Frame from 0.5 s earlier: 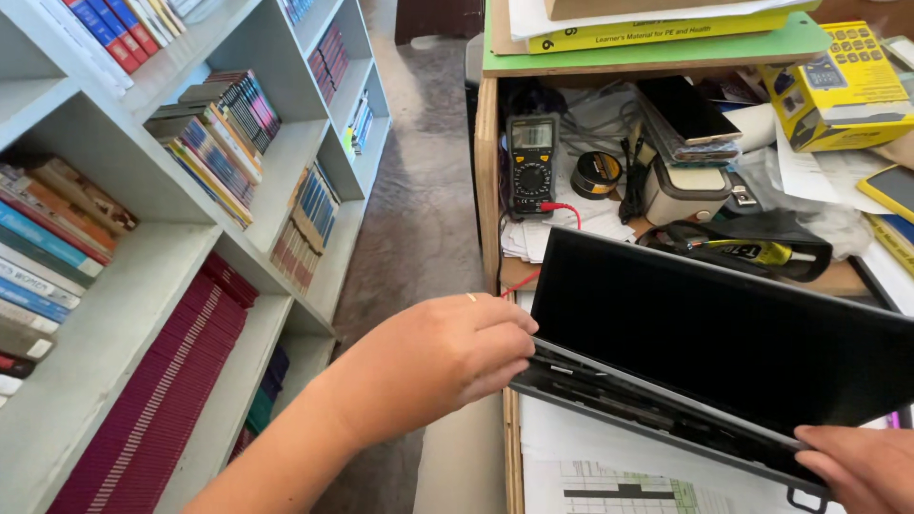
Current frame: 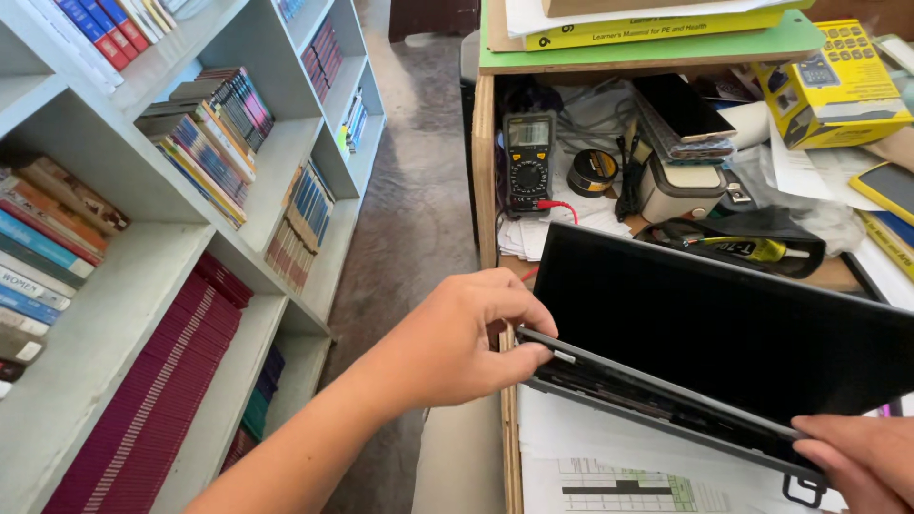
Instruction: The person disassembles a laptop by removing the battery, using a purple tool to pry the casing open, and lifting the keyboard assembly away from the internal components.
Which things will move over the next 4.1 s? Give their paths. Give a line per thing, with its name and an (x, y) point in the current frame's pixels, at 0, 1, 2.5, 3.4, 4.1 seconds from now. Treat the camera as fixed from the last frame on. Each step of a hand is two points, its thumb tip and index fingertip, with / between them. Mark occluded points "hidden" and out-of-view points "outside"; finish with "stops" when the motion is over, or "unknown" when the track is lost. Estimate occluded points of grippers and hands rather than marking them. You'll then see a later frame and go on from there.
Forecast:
gray laptop with black screen: (707, 347) (650, 337) (653, 306) (691, 297) (680, 306)
gray laptop bottom cover: (664, 424) (545, 419) (581, 423) (672, 485) (667, 469)
left hand: (535, 350)/(552, 343) (502, 375)/(482, 351) (508, 420)/(530, 366) (479, 416)/(502, 382) (463, 387)/(503, 361)
right hand: (817, 467)/(796, 420) (567, 399)/(567, 374) (596, 386)/(586, 347) (795, 386)/(760, 343) (783, 318)/(765, 226)

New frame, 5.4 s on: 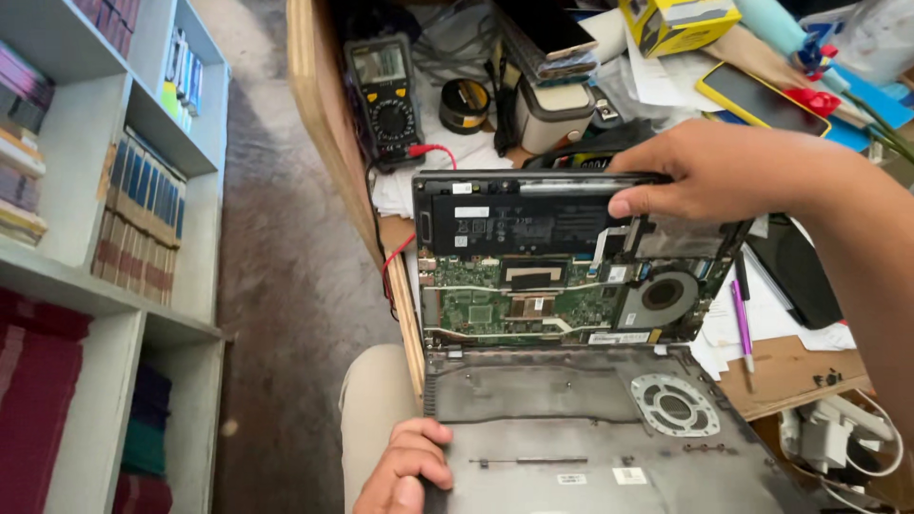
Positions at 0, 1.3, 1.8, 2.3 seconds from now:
gray laptop bottom cover: (586, 435) hidden hidden (294, 379)
right hand: (613, 207)/(639, 206) (608, 194)/(603, 184) (604, 187)/(598, 172) (597, 198)/(589, 158)

